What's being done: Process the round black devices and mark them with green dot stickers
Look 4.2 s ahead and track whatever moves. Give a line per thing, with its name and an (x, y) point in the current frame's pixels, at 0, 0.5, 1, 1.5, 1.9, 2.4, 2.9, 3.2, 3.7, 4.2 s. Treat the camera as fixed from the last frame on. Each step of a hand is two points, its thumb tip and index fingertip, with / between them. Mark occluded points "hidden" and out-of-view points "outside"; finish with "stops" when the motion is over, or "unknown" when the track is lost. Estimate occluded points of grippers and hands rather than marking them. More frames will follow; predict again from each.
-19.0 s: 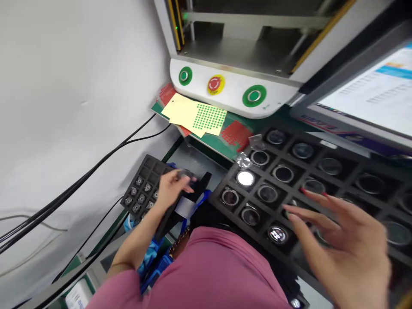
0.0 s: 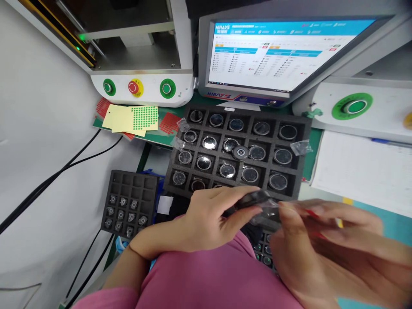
round black device: (256, 202) (248, 197) (273, 183) (301, 170) (302, 178) (302, 198) (321, 205) (339, 226) (318, 229) (343, 252)
clear plastic film: (269, 212) (251, 202) (308, 170) (291, 169) (310, 173) (356, 174) stops
left hand: (261, 212)/(262, 192) (257, 191)/(254, 197) (297, 179)/(272, 184) (312, 168)/(313, 171) (321, 172)/(299, 179) (310, 200)/(309, 184) (349, 227)/(290, 208) (337, 243)/(307, 210) (318, 280)/(349, 185) outside/(392, 206)
right hand: (268, 214)/(306, 240) (268, 203)/(295, 208) (325, 168)/(337, 172) (314, 160)/(318, 164) (328, 171)/(348, 167) (348, 227)/(399, 238) (331, 213)/outside (354, 231)/outside (373, 200)/outside (357, 215)/outside

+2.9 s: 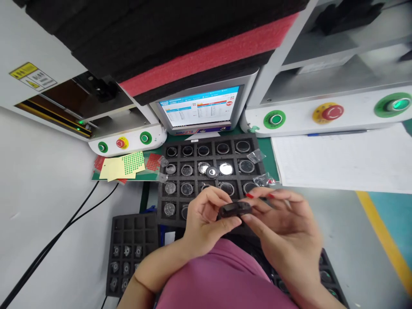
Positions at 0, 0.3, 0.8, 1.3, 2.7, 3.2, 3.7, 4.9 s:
round black device: (235, 209) (240, 222) (227, 227) (239, 239) (246, 237) (248, 236) (241, 229) (261, 181)
left hand: (246, 220)/(223, 216) (228, 233)/(237, 215) (234, 265)/(234, 193) (250, 285)/(245, 202) (251, 264)/(249, 213) (252, 262)/(251, 215) (246, 256)/(247, 216) (253, 191)/(264, 179)
right hand: (246, 214)/(273, 199) (254, 222)/(279, 197) (261, 198)/(283, 190) (249, 211)/(275, 202) (256, 241)/(271, 230) (253, 244)/(269, 232) (246, 235)/(242, 205) (260, 180)/(291, 187)

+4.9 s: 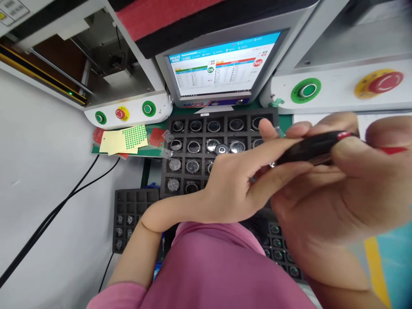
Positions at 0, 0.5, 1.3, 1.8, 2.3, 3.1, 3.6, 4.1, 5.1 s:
round black device: (314, 148) (299, 183) (286, 207) (285, 228) (249, 180) (195, 146) (198, 143) (204, 139) (204, 139)
round black device: (221, 150) (221, 150) (221, 150) (221, 150) (221, 150) (221, 150) (222, 148) (260, 170) (278, 202)
left hand: (301, 160)/(309, 148) (280, 196)/(291, 174) (267, 211)/(273, 214) (267, 228)/(275, 209) (243, 188)/(251, 194) (194, 146)/(195, 142) (227, 152)/(224, 145) (284, 174)/(279, 166) (289, 235)/(295, 177)
right hand: (316, 145)/(378, 151) (289, 173)/(341, 177) unknown

